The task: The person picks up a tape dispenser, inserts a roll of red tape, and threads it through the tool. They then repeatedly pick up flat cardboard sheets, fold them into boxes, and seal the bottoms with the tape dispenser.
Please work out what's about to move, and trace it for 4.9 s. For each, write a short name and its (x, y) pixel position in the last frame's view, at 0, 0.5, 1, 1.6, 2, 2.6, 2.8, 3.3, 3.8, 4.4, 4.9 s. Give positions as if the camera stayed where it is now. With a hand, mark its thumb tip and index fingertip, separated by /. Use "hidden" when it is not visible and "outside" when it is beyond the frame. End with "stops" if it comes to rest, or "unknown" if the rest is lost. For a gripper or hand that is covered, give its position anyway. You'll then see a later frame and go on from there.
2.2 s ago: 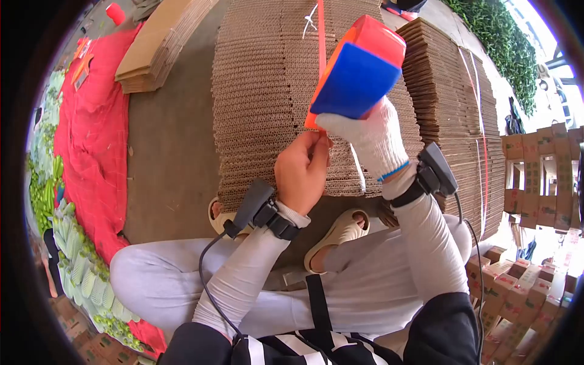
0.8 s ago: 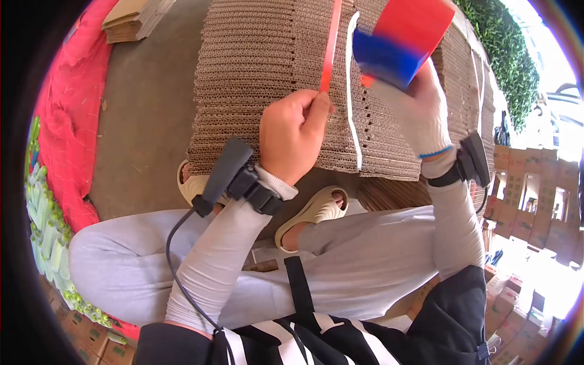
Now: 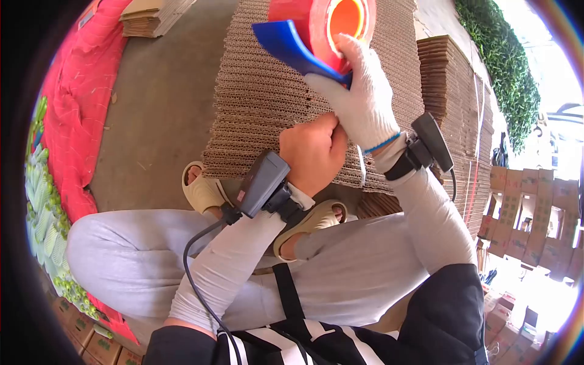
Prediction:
orange and blue tape dispenser with red tape: (318, 35) (355, 40) (312, 43) (353, 36) (315, 32) (359, 39) (351, 42) (351, 40) (377, 25) (298, 43) (374, 37)
red plastic strap: (347, 89) (345, 108) (348, 110) (351, 113) hidden hidden hidden hidden (359, 39) (358, 27) (356, 16)
left hand: (340, 124)/(339, 122) (346, 117)/(338, 125) (345, 124)/(339, 130) (343, 120)/(338, 127) (341, 121)/(338, 123) (341, 112)/(336, 124) (340, 112)/(336, 125) (336, 118)/(335, 128) (338, 111)/(336, 126) (331, 123)/(329, 123) (338, 110)/(335, 127)
right hand: (310, 82)/(335, 44) (339, 78)/(364, 44) (301, 84)/(333, 44) (325, 75)/(353, 44) (298, 75)/(329, 34) (328, 76)/(354, 45) (320, 79)/(350, 48) (316, 86)/(347, 52) (351, 51)/(365, 32) (283, 88)/(307, 51) (349, 70)/(369, 40)

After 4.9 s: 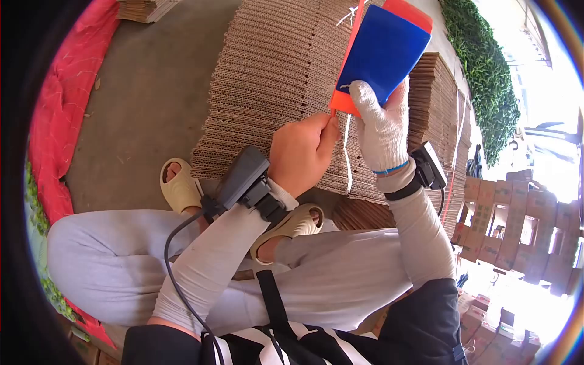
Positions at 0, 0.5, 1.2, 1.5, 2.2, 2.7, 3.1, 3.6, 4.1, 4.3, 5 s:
orange and blue tape dispenser with red tape: (381, 55) (339, 46) (383, 48) (350, 48) (534, 128) (504, 228) (514, 247) (496, 208) (464, 138) (426, 111) (434, 80)
red plastic strap: (356, 27) (345, 62) (328, 112) outside (378, 42) stops
white binding string: (347, 151) (347, 151) (347, 151) (347, 151) (347, 151) (347, 151) (347, 151) (360, 140) (371, 133) (369, 155) (366, 156)
left hand: (335, 120)/(329, 135) (328, 123)/(326, 127) (336, 122)/(333, 138) (332, 126)/(328, 138) (333, 248)/(332, 242) (298, 279)/(306, 271) (319, 281)/(323, 268) (359, 170)/(346, 154) (369, 169)/(363, 173) (376, 168)/(374, 165) (367, 174)/(368, 176)
right hand: (354, 83)/(375, 56) (310, 88)/(340, 56) (346, 82)/(366, 56) (316, 89)/(341, 60) (491, 129)/(502, 107) (459, 243)/(480, 214) (485, 261)/(484, 229) (461, 209)/(469, 188) (422, 146)/(439, 118) (382, 134)/(406, 103) (406, 102)/(407, 75)

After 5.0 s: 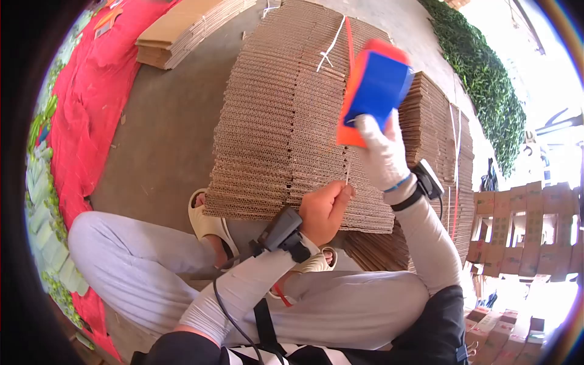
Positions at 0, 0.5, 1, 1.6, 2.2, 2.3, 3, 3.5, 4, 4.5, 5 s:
orange and blue tape dispenser with red tape: (374, 91) (296, 121) (445, 125) (448, 214) (446, 196) (447, 200) (444, 215) stops
white binding string: (348, 173) (336, 108) (355, 136) (355, 136) (355, 136) (355, 136) (355, 136) (345, 143) (359, 261) (469, 328) (399, 305)
large bundle of flat cardboard boxes: (306, 119) (306, 119) (306, 119) (315, 99) (315, 96) (316, 95) (317, 85) stops
flat cardboard box sheet: hidden hidden hidden (319, 197) (319, 172) (324, 181) (319, 192) (314, 199) (318, 183) (322, 186) (325, 203)
left hand: (348, 189)/(351, 192) (371, 249)/(374, 245) (337, 274)/(356, 268) (308, 190)/(332, 151) (314, 153)/(337, 109) (314, 155)/(344, 114) (276, 170)/(293, 151) (283, 175)/(300, 153) (272, 148)/(289, 122) (272, 149)/(293, 125) (291, 182)/(303, 159)
right hand: (362, 117)/(367, 96) (288, 172)/(302, 137) (417, 184)/(435, 159) (445, 252)/(446, 228) (457, 233)/(449, 207) (461, 233)/(453, 209) (447, 225)/(469, 214) (343, 173)/(340, 166) (410, 349)/(414, 344) outside (471, 338)/(472, 332)

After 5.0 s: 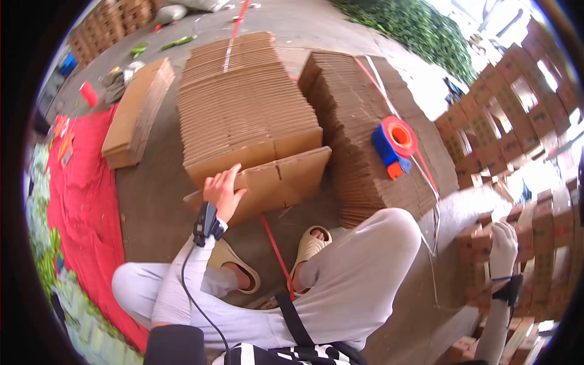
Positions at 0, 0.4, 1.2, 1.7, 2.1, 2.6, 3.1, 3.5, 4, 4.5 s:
orange and blue tape dispenser with red tape: (394, 146) (394, 146) (394, 146) (394, 146) (394, 146) (391, 144) (101, 209) (98, 263) (94, 285) (101, 298)
flat cardboard box sheet: (265, 187) (203, 204) (155, 271) (160, 257) (156, 246) (165, 257) (99, 289) stops
left hand: (243, 189)/(240, 168) (180, 210)/(171, 198) (168, 305)/(152, 286) (152, 292)/(141, 275) (168, 297)/(157, 282) (158, 295)/(154, 291) (148, 258)/(105, 242) (113, 272)/(100, 264) (118, 299)/(88, 279) (121, 315)/(89, 294)
right hand: (499, 235)/(496, 229) (227, 176)/(265, 177) (137, 253)/(144, 243) (404, 133)/(400, 126) (150, 187)/(148, 167) (375, 146)/(393, 138) (103, 155)/(107, 181) (107, 246)/(101, 227) (121, 284)/(91, 240) (129, 288)/(98, 251)

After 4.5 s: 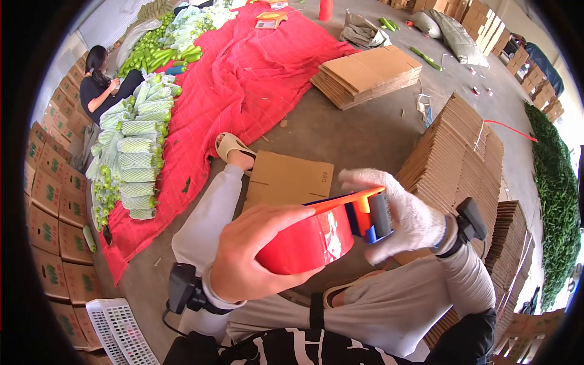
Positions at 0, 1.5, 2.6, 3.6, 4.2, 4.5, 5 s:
orange and blue tape dispenser with red tape: (321, 233) (286, 330) (288, 327) (296, 325) (298, 329) (294, 327) (293, 324)
left hand: (313, 265)/(307, 210) (280, 352)/(289, 317) (283, 346)/(289, 314) (291, 344)/(295, 313) (293, 348)/(299, 314) (287, 345)/(295, 314) (284, 342)/(295, 308)
right hand: (367, 262)/(354, 181) (319, 342)/(296, 331) (308, 332)/(297, 322) (317, 323)/(306, 317) (318, 334)/(312, 324) (314, 329)/(308, 316) (309, 329)/(300, 320)

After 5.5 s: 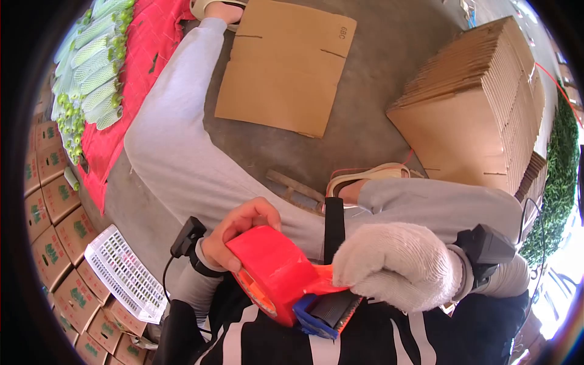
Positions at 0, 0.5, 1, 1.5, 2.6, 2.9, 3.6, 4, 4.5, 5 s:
orange and blue tape dispenser with red tape: (287, 281) (292, 296) (302, 307) (298, 304) (320, 123) (339, 137) (221, 123) (524, 81) (520, 121) (543, 127)
flat cardboard box sheet: (284, 69) (284, 69) (284, 69) (284, 69) (284, 69) (284, 69) (284, 69) (284, 69) (288, 67) (372, 51)
left hand: (235, 273)/(273, 226) (229, 290)/(274, 236) (226, 290)/(275, 242) (228, 274)/(267, 235) (315, 219)/(262, 190) (338, 221)/(308, 192) (175, 205)/(119, 136) (519, 105)/(476, 20) (251, 82)/(230, 78) (349, 107)/(345, 67)
right hand: (347, 291)/(342, 280) (356, 325)/(353, 320) outside outside (472, 100)/(449, 120) (475, 70)/(445, 97) (539, 75)/(515, 74) (532, 102)/(527, 92) (539, 123)/(545, 125) outside/(426, 14)

